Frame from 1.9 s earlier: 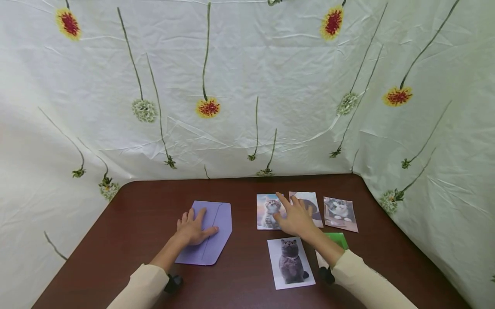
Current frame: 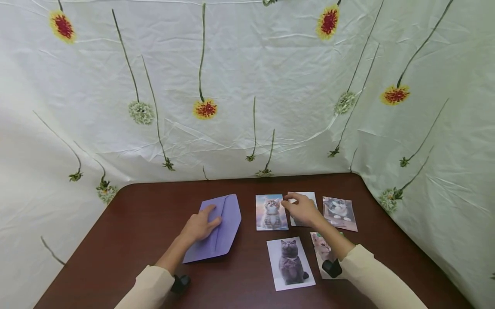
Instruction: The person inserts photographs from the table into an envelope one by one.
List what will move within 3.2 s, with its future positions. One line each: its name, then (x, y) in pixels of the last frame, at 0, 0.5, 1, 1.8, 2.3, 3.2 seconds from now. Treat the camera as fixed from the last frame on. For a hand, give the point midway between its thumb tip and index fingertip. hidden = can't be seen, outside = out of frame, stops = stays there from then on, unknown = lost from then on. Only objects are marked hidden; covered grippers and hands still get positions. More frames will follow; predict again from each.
purple envelope: (213, 227) (221, 226) (227, 225) stops
left hand: (208, 211) (216, 210) (221, 209) stops
right hand: (274, 199) (296, 193) (321, 191) (344, 194) (346, 196) (340, 199)

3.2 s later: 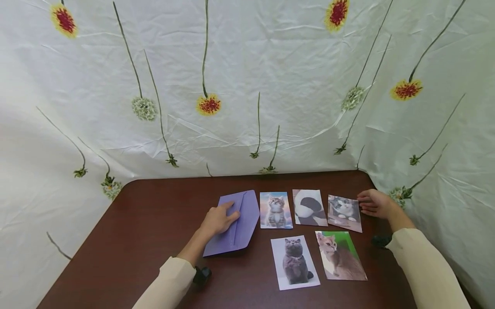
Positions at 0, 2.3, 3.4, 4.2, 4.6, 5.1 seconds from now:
gray and white cat photo: (344, 213) (345, 196) (301, 194) (272, 202) (262, 208) (254, 211)
right hand: (346, 197) (348, 185) (302, 181) (274, 187) (265, 192) (257, 195)

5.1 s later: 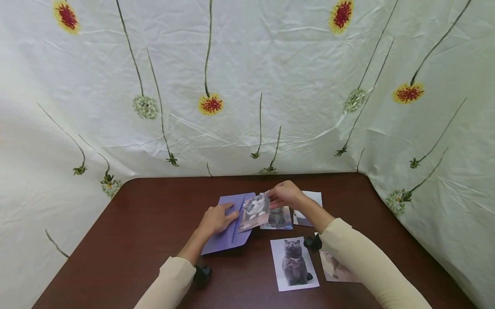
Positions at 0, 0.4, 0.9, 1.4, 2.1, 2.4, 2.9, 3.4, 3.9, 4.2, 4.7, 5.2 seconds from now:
gray and white cat photo: (254, 212) (250, 212) (247, 214) (244, 216) (241, 218) (240, 219) (238, 222) stops
right hand: (257, 195) (253, 197) (248, 197) (242, 202) (235, 205) (234, 205) (232, 207) (232, 207) (231, 206) (236, 204) (248, 198) (263, 194)

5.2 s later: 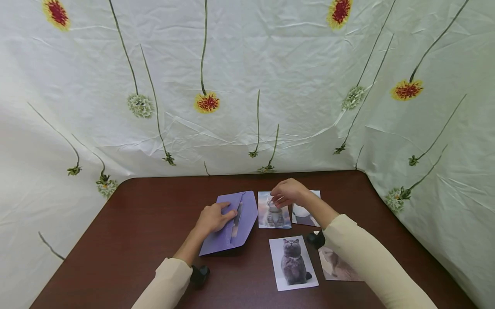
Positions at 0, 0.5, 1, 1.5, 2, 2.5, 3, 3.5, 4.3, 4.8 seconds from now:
right hand: (261, 194) (278, 192) (294, 196) (311, 205) (326, 216) (334, 226) (336, 229) stops

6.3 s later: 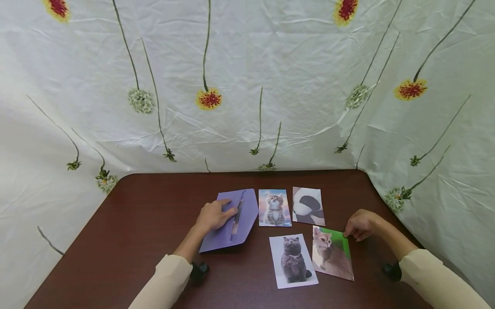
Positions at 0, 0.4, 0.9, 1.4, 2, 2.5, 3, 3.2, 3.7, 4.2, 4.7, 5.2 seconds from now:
tan cat photo with green background: (333, 252) (332, 252) (332, 252) (332, 253) (333, 249) (334, 249) (335, 249) (335, 250) (337, 247) (340, 246) (338, 239) (331, 227)
right hand: (335, 233) (334, 232) (335, 233) (335, 233) (336, 231) (337, 230) (335, 231) (335, 232) (334, 226) (337, 225) (332, 216) (323, 204)

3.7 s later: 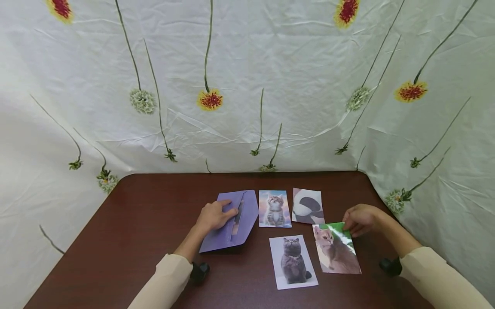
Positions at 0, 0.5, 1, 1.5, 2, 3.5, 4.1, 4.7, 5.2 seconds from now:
tan cat photo with green background: (336, 248) (340, 247) (338, 240) (332, 228) (312, 215) (261, 208) (252, 213) (247, 215) (245, 214)
right hand: (334, 227) (337, 226) (332, 217) (323, 205) (307, 194) (262, 189) (255, 195) (247, 197) (245, 196)

